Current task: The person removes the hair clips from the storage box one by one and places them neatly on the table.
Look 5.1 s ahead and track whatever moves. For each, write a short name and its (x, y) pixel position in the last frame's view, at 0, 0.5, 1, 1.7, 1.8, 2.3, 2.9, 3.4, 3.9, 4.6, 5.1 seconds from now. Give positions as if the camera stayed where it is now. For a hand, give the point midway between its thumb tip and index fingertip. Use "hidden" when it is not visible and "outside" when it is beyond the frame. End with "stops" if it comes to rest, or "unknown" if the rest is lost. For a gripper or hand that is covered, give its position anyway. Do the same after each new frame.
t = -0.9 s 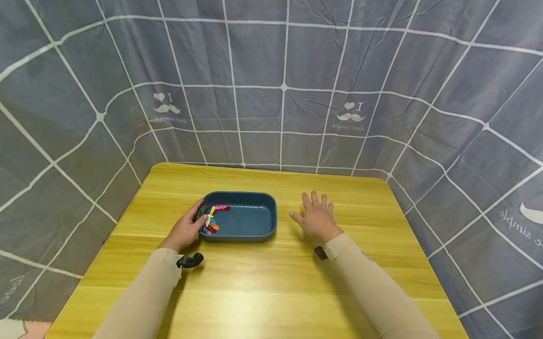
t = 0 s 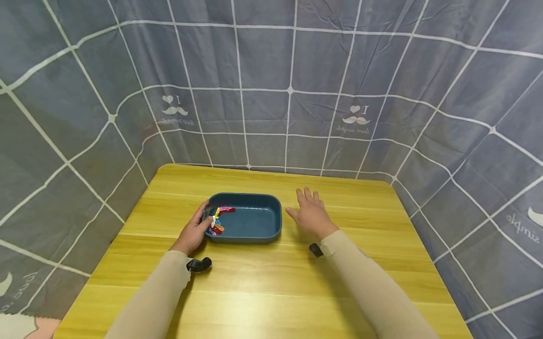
right hand: (289, 199) (264, 189) (239, 188) (221, 200) (220, 202) (217, 208) (212, 222) (213, 224) (214, 224) (216, 213) (224, 200)

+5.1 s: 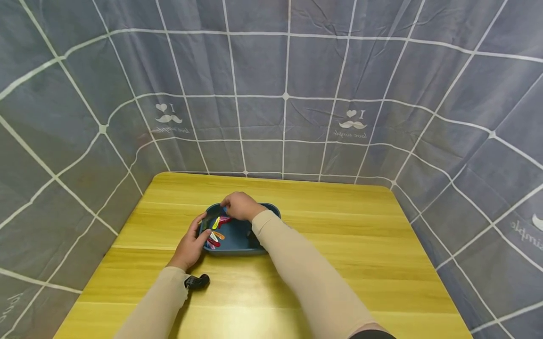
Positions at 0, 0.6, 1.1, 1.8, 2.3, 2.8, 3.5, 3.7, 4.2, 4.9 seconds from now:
light blue hair clip: hidden (243, 192) (267, 188) (292, 199) (297, 209) (299, 214) stops
right hand: (220, 208) (239, 191) (263, 186) (288, 197) (294, 207) (294, 212) stops

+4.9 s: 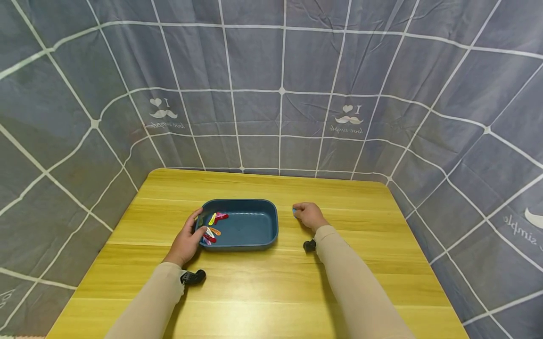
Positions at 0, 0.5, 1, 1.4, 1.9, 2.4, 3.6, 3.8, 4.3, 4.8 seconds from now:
right hand: (291, 210) (291, 209) (291, 210) (290, 208) (286, 196) (273, 191) (237, 199) (232, 203) (223, 209) (221, 213)

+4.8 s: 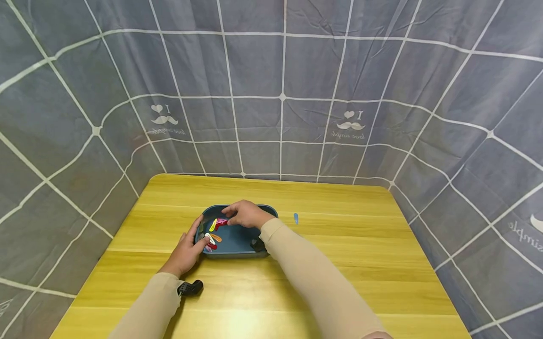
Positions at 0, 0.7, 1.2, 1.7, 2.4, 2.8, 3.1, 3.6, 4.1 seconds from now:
pink hair clip: (221, 221) hidden hidden hidden (218, 228) (219, 227) (219, 226) (222, 223) (233, 212)
right hand: (222, 219) (216, 231) (212, 236) (215, 229) (216, 231) (215, 230) (215, 228) (219, 222) (228, 210)

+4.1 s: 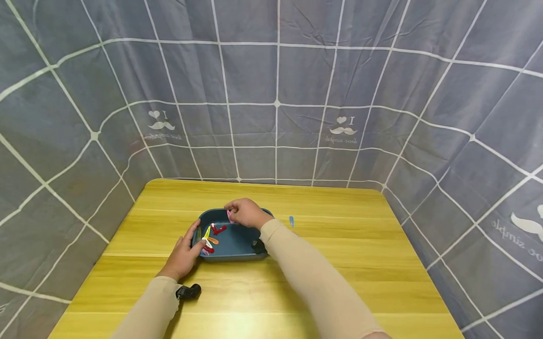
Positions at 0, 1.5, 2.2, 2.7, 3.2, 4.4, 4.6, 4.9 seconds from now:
pink hair clip: (229, 215) (272, 200) (292, 200) (301, 206) (301, 216) stops
right hand: (224, 213) (268, 198) (287, 198) (296, 203) (297, 212) (295, 218) stops

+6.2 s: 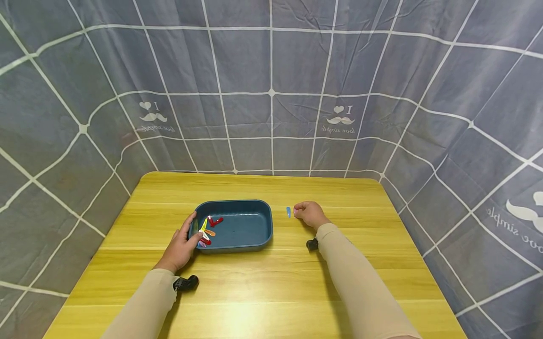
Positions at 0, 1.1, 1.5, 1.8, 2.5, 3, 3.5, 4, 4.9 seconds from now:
right hand: (292, 211) (284, 195) (266, 192) (255, 193) (231, 200) (220, 208) (214, 216) (210, 226) (206, 237)

